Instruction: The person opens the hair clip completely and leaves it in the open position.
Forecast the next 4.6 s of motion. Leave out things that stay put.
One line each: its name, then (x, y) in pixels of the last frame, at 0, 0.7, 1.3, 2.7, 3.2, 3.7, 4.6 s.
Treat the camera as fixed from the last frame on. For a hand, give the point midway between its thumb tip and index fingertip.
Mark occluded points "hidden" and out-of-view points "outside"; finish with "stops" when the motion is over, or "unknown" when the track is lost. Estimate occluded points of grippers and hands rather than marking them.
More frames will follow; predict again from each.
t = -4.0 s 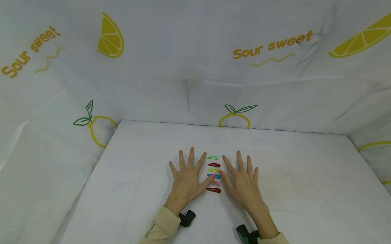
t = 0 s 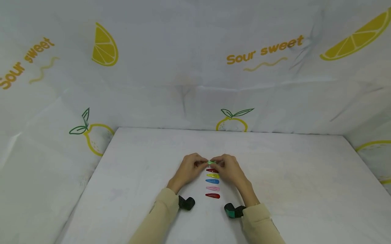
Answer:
green snap hair clip: (211, 163) (212, 167) (215, 179) (214, 178) (214, 178) (214, 178) hidden
left hand: (213, 164) (216, 169) (218, 181) stops
right hand: (216, 165) (217, 170) (219, 183) stops

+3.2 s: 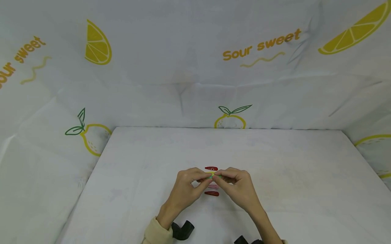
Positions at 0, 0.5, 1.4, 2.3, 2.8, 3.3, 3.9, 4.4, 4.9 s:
green snap hair clip: (213, 176) (212, 176) hidden (215, 177) (225, 174) (234, 169) (237, 166) stops
left hand: (217, 179) (217, 179) (218, 180) (217, 179) (226, 176) (234, 172) (238, 167) stops
right hand: (217, 179) (217, 179) (217, 180) (220, 179) (231, 178) (241, 174) (245, 168) stops

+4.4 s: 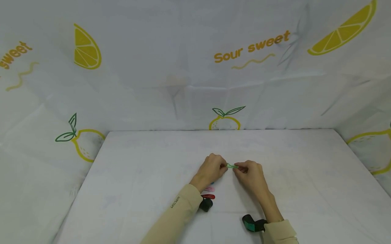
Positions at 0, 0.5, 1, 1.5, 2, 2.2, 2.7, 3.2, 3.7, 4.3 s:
left hand: (233, 168) (231, 168) (226, 168) (217, 166) (211, 168) (209, 169) (208, 171) (209, 172) (210, 172) (211, 170)
right hand: (240, 168) (240, 169) (239, 168) (232, 167) (221, 170) (218, 171) (216, 172) (215, 172) (213, 173) (213, 170)

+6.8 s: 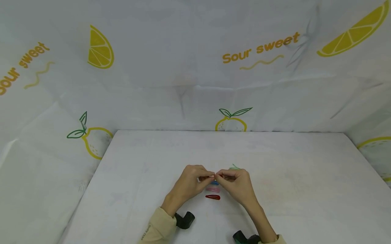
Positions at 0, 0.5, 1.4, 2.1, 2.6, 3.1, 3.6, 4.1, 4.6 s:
dark red snap hair clip: (214, 176) (215, 176) (218, 176) (226, 179) (235, 180) (238, 177) stops
left hand: (220, 179) (220, 179) (222, 180) (227, 182) (235, 183) (238, 182) stops
right hand: (220, 179) (219, 178) (224, 180) (233, 183) (242, 184) (246, 181) stops

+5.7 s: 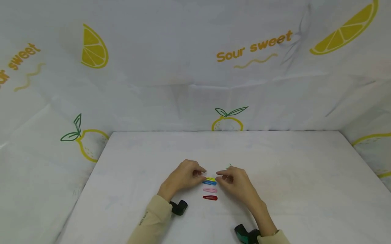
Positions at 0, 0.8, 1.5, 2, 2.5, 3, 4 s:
right hand: (221, 179) (215, 180) stops

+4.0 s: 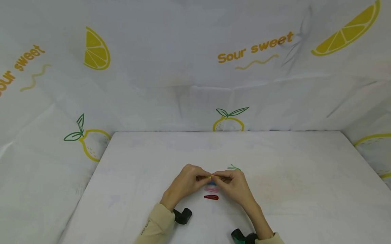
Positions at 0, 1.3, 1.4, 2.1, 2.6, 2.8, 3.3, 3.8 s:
yellow snap hair clip: (211, 177) (214, 177) (215, 177) (215, 175) (215, 173) (214, 171) (211, 165) (210, 166)
left hand: (217, 180) (219, 180) (218, 180) (217, 178) (215, 175) (214, 173) (211, 168) (210, 167)
right hand: (215, 178) (219, 179) (220, 179) (223, 179) (223, 176) (221, 174) (219, 168) (218, 168)

